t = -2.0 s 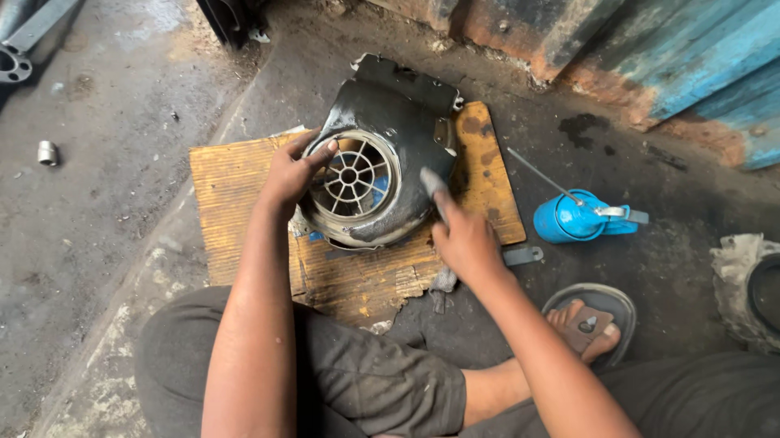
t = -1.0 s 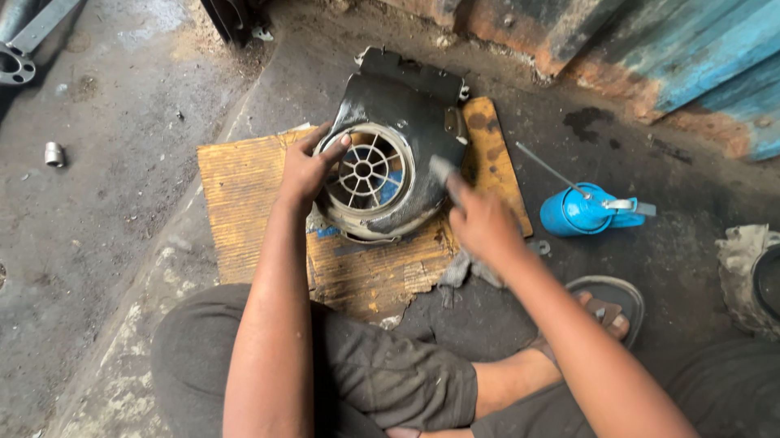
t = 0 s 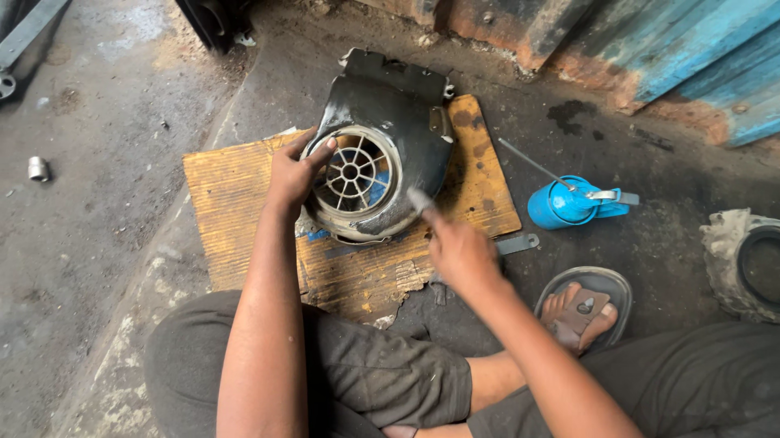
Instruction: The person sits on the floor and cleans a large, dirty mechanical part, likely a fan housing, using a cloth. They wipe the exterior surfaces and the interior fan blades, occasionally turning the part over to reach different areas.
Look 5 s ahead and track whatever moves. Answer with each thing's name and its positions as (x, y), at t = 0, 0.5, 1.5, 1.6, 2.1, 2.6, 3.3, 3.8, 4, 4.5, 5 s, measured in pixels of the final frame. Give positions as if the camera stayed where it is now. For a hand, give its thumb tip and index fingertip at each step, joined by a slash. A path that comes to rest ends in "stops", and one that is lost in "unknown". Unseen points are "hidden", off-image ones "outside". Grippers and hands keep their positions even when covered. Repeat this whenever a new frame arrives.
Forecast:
black plastic fan housing: (377, 148) (377, 151) (392, 151) (399, 156) (402, 165) (386, 146) (383, 121) (383, 121) (383, 129) stops
grey cleaning cloth: (436, 262) (442, 268) (449, 253) (453, 260) (479, 259) (476, 239) (468, 247) (450, 256) (462, 255) (464, 252) (452, 255)
left hand: (334, 142)/(323, 129) (333, 147)/(321, 134) (332, 162)/(296, 142) (340, 183)/(323, 156) (390, 250)/(364, 195) (387, 243)/(372, 169) (372, 215)/(373, 173) (378, 204)/(373, 178) (378, 207)/(372, 181) stops
right hand: (436, 239)/(428, 205) (457, 258)/(422, 219) (453, 233)/(440, 179) (453, 229)/(444, 179) (472, 227)/(454, 174) (467, 184)/(454, 141) (430, 216)/(434, 177) (440, 227)/(430, 188) (448, 202)/(445, 161) (453, 199)/(449, 162) (442, 206)/(438, 168)

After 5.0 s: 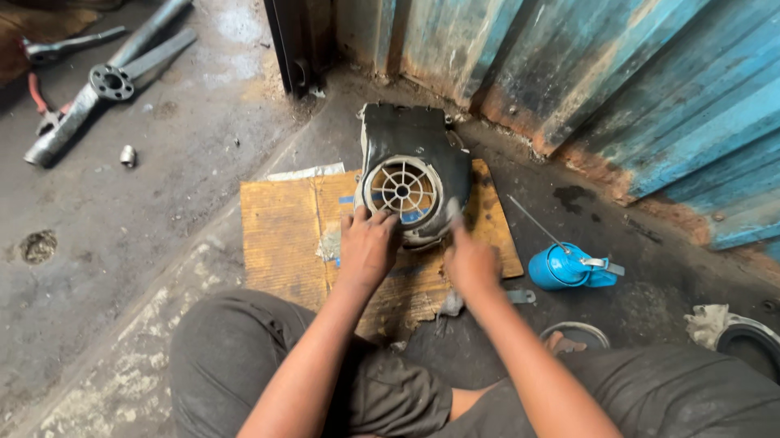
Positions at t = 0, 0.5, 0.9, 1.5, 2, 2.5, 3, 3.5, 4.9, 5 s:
black plastic fan housing: (412, 173) (414, 173) (411, 173) (414, 176) (414, 172) (415, 173) (414, 170) (415, 170) (398, 201) (395, 203)
grey cleaning cloth: (453, 297) (446, 313) (450, 308) (454, 307) (472, 297) (471, 295) (485, 299) (490, 300) (465, 271) (456, 272)
left hand: (397, 237)/(396, 219) (399, 242)/(399, 220) (400, 240)/(396, 218) (394, 249)/(397, 220) (396, 241)/(400, 214) (400, 242)/(401, 216) (391, 251)/(399, 214) (390, 251)/(399, 214) (324, 183)/(320, 192) (333, 183)/(339, 211)
right hand: (452, 251)/(453, 218) (428, 274)/(436, 239) (440, 266)/(441, 229) (449, 269)/(441, 236) (464, 247)/(460, 227) (466, 237)/(462, 216) (420, 273)/(415, 245) (439, 274)/(436, 246) (442, 196)/(459, 189) (426, 194)/(447, 188)

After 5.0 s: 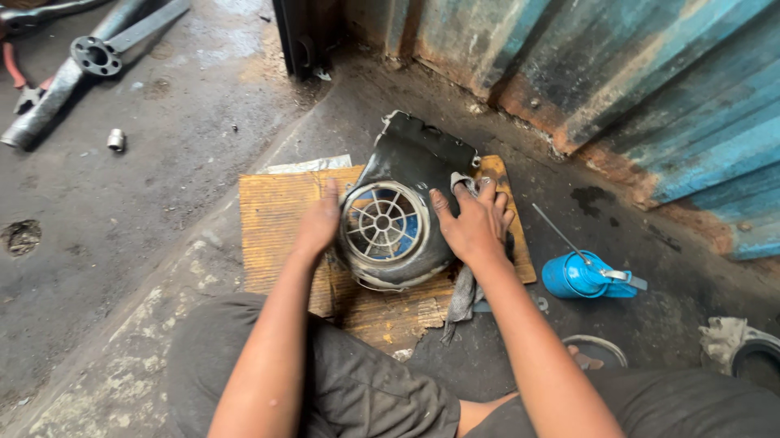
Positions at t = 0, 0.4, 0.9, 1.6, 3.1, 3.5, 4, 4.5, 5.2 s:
black plastic fan housing: (402, 202) (410, 196) (408, 197) (408, 201) (404, 192) (402, 184) (403, 184) (406, 178) (409, 173)
grey cleaning cloth: (466, 280) (479, 275) (473, 267) (483, 197) (494, 285) (484, 297) (461, 307) (476, 319) (474, 318)
left hand: (335, 178)/(341, 207) (338, 175)/(354, 195) (346, 179)/(356, 195) (345, 181)/(357, 198) (347, 223)/(367, 226) (352, 238)/(374, 234) (360, 227)/(385, 215) (389, 220)/(409, 229) (397, 212)/(403, 218)
right hand: (436, 196)/(459, 187) (446, 178)/(455, 170) (405, 173)/(409, 151) (543, 147)/(477, 155) (439, 299)/(455, 252) (416, 312)/(451, 262) (442, 295)/(463, 247) (460, 253)/(491, 218) (439, 271)/(472, 234)

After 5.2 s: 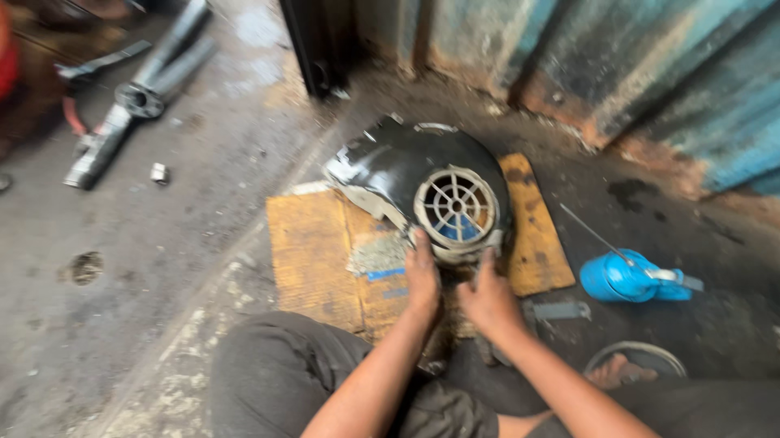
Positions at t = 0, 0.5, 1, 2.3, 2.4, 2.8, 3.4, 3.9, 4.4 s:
black plastic fan housing: (427, 190) (426, 191) (430, 187) (435, 186) (436, 186) (419, 191) (408, 195) stops
grey cleaning cloth: (502, 331) (507, 322) (498, 307) (508, 311) (495, 335) (493, 329) (496, 331) (489, 338) (500, 326)
left hand: (417, 229)/(425, 234) (419, 231)/(430, 234) (421, 232)/(436, 234) (449, 237)/(460, 245) (456, 241)/(467, 252) (456, 241)/(455, 250) (425, 240)/(428, 247) (436, 241)/(419, 251) (442, 242)/(424, 247)
right hand: (463, 285)/(494, 245) (493, 283)/(495, 250) (447, 288)/(443, 267) (456, 305)/(489, 259) (476, 295)/(505, 259) (483, 278)/(504, 238) (480, 274)/(490, 236) (463, 295)/(465, 290) (634, 303)/(663, 268)

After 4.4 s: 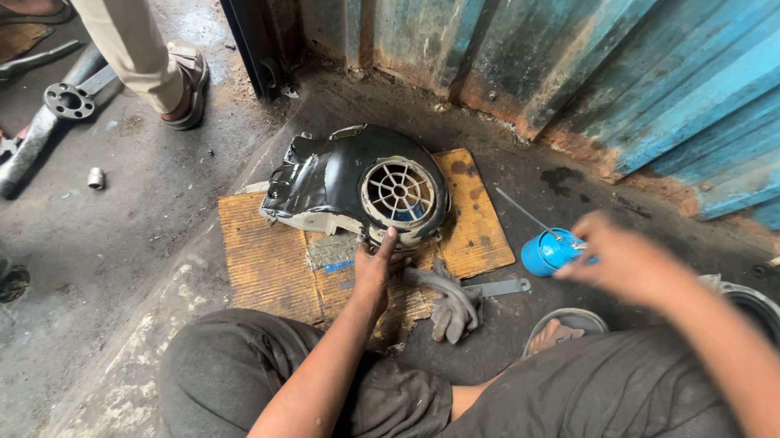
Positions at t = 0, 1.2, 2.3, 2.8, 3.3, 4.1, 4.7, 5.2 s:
black plastic fan housing: (360, 185) (364, 181) (372, 177) (378, 175) (376, 176) (376, 177) (358, 175) (338, 182)
blue oil can: (552, 253) (553, 249) (549, 254) (554, 255) (553, 254) (553, 255) (563, 234) (562, 238)
left hand: (390, 229)/(375, 237) (375, 226)/(380, 219) (379, 224)/(386, 223) (381, 222)/(391, 221) (380, 224)/(389, 221) (381, 224)/(389, 221) (334, 210)/(343, 200) (299, 188)/(312, 187)
right hand: (563, 272)/(586, 239) (587, 229)/(581, 243) (578, 244)/(568, 250) (576, 244)/(574, 257) (575, 245)/(574, 257) (575, 248)/(575, 259) (595, 237)/(587, 244) (601, 240)/(590, 237)

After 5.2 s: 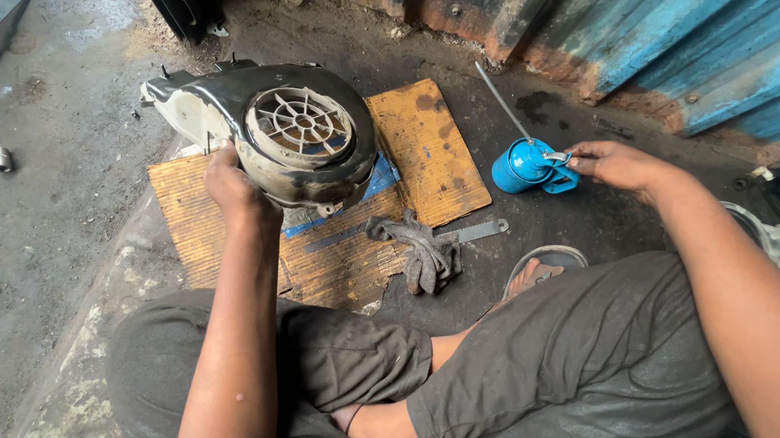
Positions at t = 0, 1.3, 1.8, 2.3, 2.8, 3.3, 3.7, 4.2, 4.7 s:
black plastic fan housing: (271, 130) (304, 160) (318, 144) (320, 180) (309, 178) (309, 177) (285, 190) (267, 203) (267, 198)
grey cleaning cloth: (427, 254) (427, 254) (427, 254) (427, 254) (427, 254) (427, 254) (427, 254) (407, 267) (386, 241)
blue oil can: (528, 167) (509, 150) stops
left hand: (225, 143)/(239, 140) (204, 134)/(234, 126) (228, 120)/(259, 132) (229, 134)/(254, 131) (183, 109)/(253, 129) (173, 107)/(250, 129) (183, 147)/(206, 141) (157, 165)/(181, 152) (148, 150)/(178, 144)
right hand: (570, 164)/(560, 162) (502, 160)/(491, 147) (435, 141)/(395, 154) (432, 154)/(399, 185) (419, 188)/(401, 200) (416, 188)/(401, 200) (413, 205)/(401, 215) (379, 247)/(375, 239) (363, 241)/(378, 248)

